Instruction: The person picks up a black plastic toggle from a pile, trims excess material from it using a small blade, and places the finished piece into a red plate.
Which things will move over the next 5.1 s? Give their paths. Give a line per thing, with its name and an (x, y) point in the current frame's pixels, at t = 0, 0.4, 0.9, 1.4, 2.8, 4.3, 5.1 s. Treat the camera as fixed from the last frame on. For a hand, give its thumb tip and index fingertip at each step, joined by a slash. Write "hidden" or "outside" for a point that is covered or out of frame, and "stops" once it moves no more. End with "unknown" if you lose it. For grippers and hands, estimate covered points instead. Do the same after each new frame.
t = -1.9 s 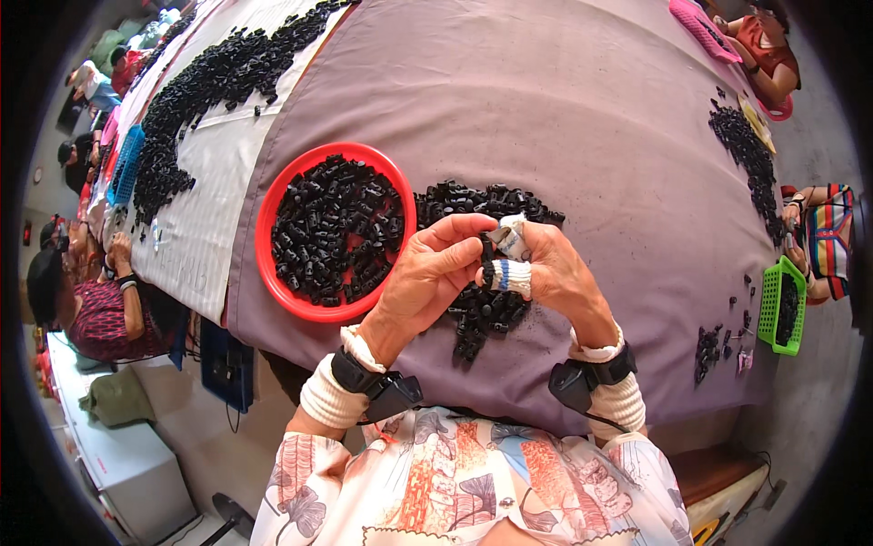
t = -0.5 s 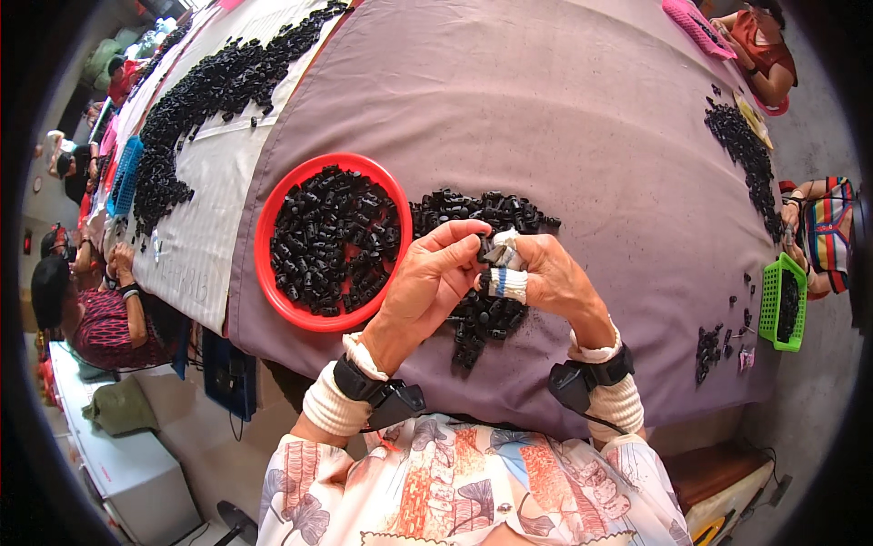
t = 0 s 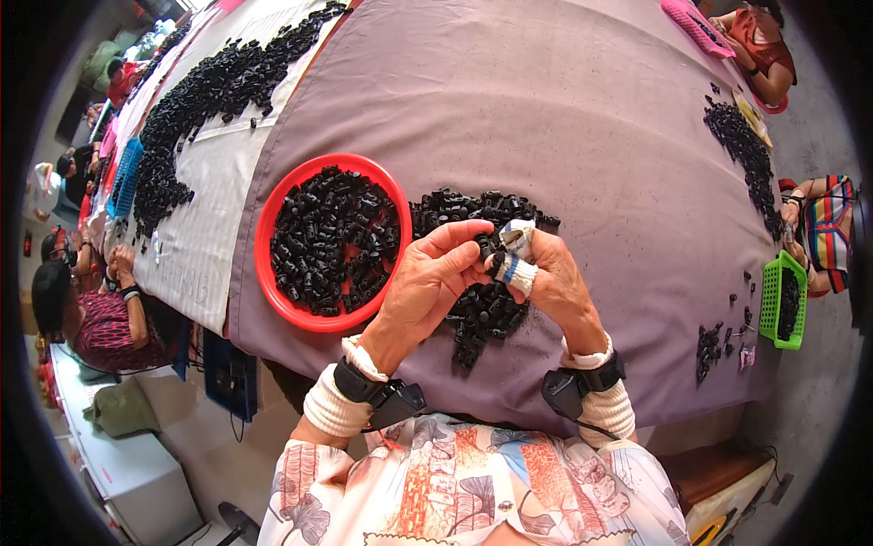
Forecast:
small trimming blade: (502, 242) (497, 244) (498, 245) (493, 248) (487, 253) (486, 256) (483, 264)
black plastic toggle: (487, 247) (485, 246) (481, 252) (480, 256) stops
left hand: (470, 241)/(486, 226) (469, 237)/(484, 227) (464, 238)/(480, 229) (461, 238)/(478, 234) (464, 244)/(481, 239) stops
right hand: (490, 264)/(495, 257) (491, 253)/(490, 260) (487, 257)/(486, 258) (478, 281)/(494, 267) (473, 288)/(490, 268) (478, 285)/(493, 272) (476, 292)/(486, 278)

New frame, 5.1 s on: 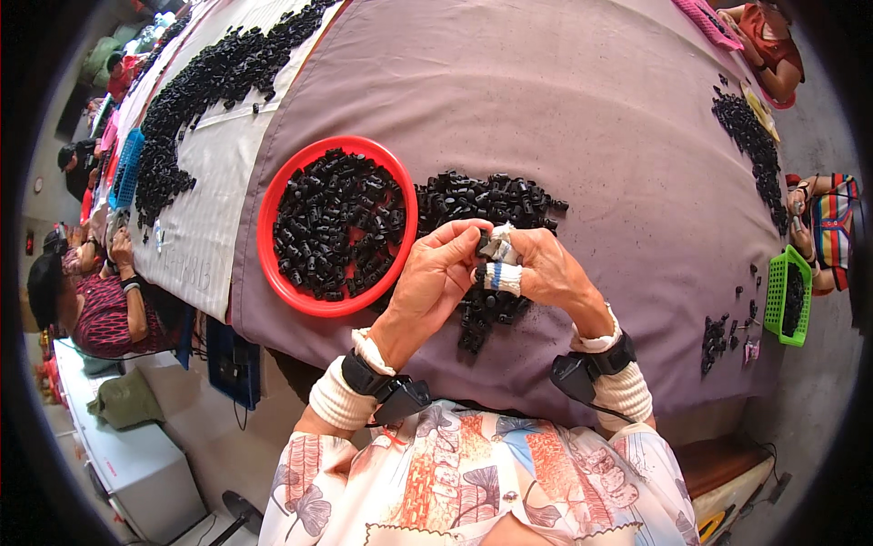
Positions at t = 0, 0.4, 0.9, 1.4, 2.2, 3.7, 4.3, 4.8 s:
small trimming blade: (491, 247) (504, 238) (490, 238) (550, 204) (543, 218) (495, 232) (490, 237) (492, 240)
black plastic toggle: (483, 243) (489, 249) (480, 251) (372, 224) hidden hidden hidden hidden
left hand: (470, 229)/(489, 226) (480, 239)/(488, 228) (465, 233)/(483, 226) (362, 219)/(364, 207) (491, 248)/(485, 239) (457, 226)/(473, 210) (465, 230)/(481, 218) (470, 233)/(485, 220)
right hand: (483, 276)/(493, 262) (485, 269)/(497, 254) (477, 273)/(489, 255) (536, 222)/(528, 223) (533, 238)/(531, 234) (478, 269)/(492, 247) (476, 275)/(494, 255) (479, 274)/(497, 254)

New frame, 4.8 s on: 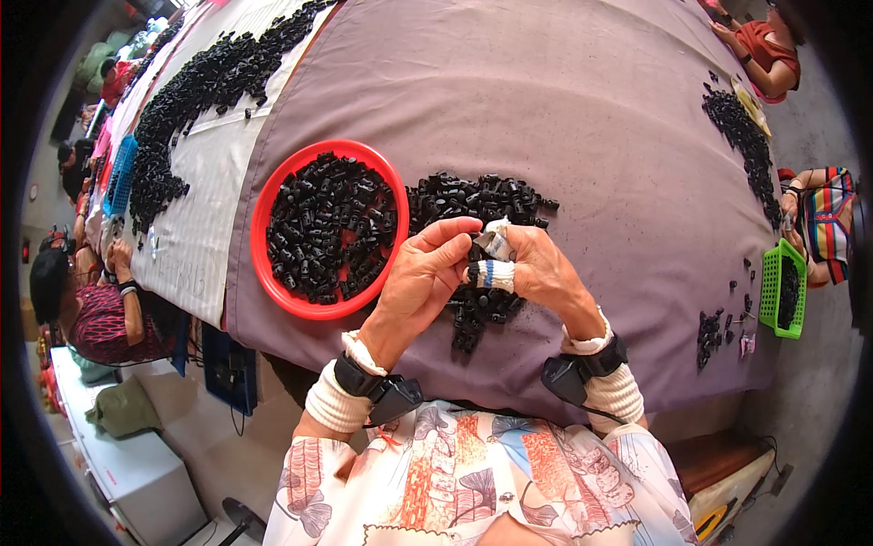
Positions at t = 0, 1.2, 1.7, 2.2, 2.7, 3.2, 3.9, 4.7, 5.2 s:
right hand: (470, 274)/(488, 254) (478, 276)/(493, 268) (475, 277)/(492, 266) (481, 276)/(491, 258) (480, 282)/(493, 272) (481, 270)/(499, 257) (474, 276)/(492, 263) (473, 276)/(493, 264) (474, 281)/(485, 269)

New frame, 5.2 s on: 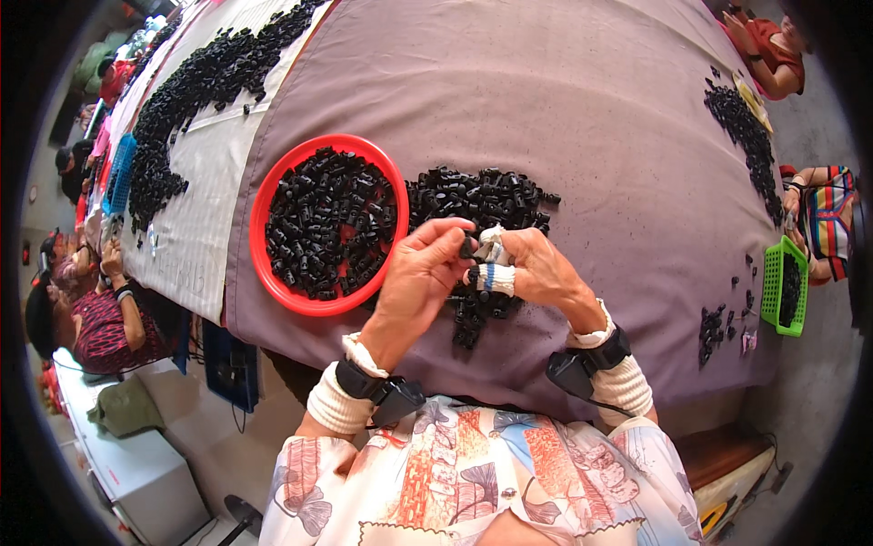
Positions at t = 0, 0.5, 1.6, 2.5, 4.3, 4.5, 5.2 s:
small trimming blade: (482, 251) (538, 213) (529, 222) (504, 223) (493, 226) (492, 228) (487, 237)
left hand: (456, 230)/(469, 225) (428, 246)/(429, 237) (491, 252)/(488, 245) (463, 227)/(474, 209) (465, 235)/(475, 209) (466, 237)/(477, 212) (465, 230)/(479, 219)
right hand: (476, 276)/(486, 264) (522, 229)/(528, 236) (519, 243)/(518, 241) (483, 247)/(487, 238) (484, 258)/(491, 243) (483, 261)/(490, 247) (477, 269)/(492, 254)

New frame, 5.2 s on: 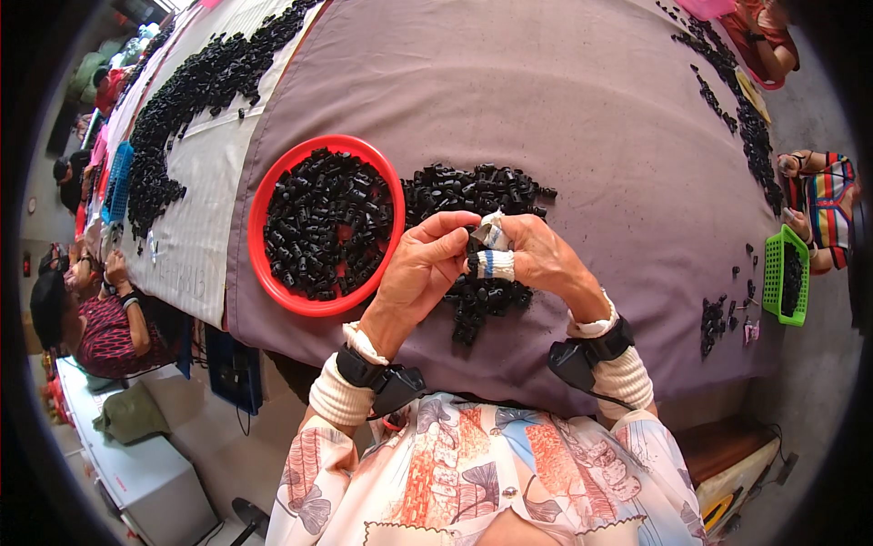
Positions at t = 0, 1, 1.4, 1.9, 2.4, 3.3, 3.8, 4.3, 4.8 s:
small trimming blade: (482, 233) (481, 234) (482, 237) (483, 234) (482, 242) (495, 225) (530, 207) (532, 217) (480, 202)
left hand: (459, 227)/(473, 215) (459, 230)/(473, 218) (459, 232)/(474, 220) (460, 231)/(473, 220) (462, 232)/(474, 221) (400, 225)/(407, 211) (449, 216)/(444, 200) (486, 220)/(488, 209) (430, 208)/(445, 206)
right hand: (473, 266)/(488, 249) (469, 269)/(487, 253) (472, 269)/(490, 253) (472, 269)/(491, 254) (472, 274)/(489, 260) (482, 253)/(494, 251) (521, 222)/(526, 233) (522, 234)/(530, 241) (471, 229)/(473, 219)

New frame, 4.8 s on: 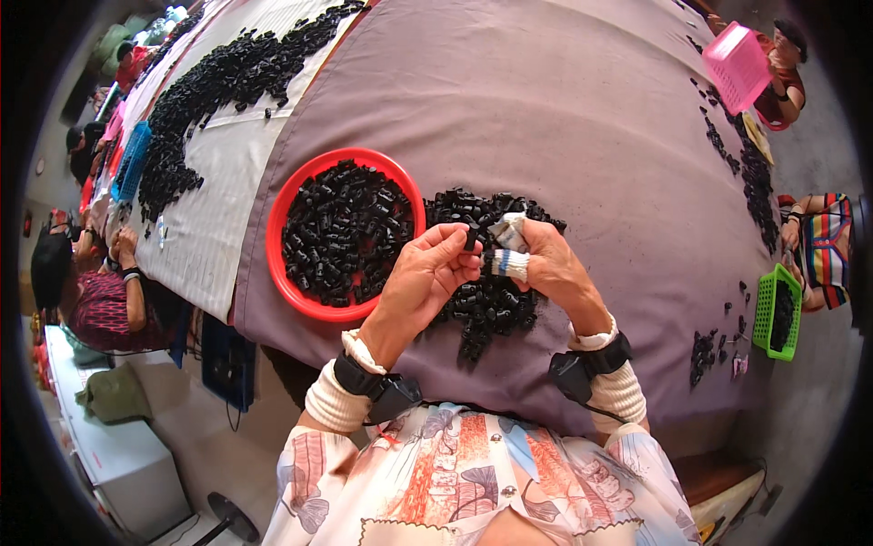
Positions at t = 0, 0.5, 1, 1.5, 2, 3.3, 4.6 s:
small trimming blade: (499, 229) (502, 228) (498, 227) (507, 231) (492, 238) (499, 239) (498, 249)
black plastic toggle: (471, 239) (490, 256) (479, 251) (478, 238) (480, 249) (482, 252) (483, 257)
left hand: (454, 231)/(467, 230) (476, 258)/(486, 247) (469, 249)/(482, 233) (458, 226)/(480, 217) (463, 235)/(480, 226) (468, 238)/(482, 228) (466, 245)/(480, 236)
right hand: (490, 254)/(491, 244) (492, 258)/(495, 244) (497, 251)/(498, 246) (506, 263)/(505, 252) (485, 272)/(499, 257) (490, 269)/(499, 258) (491, 271)/(484, 264)

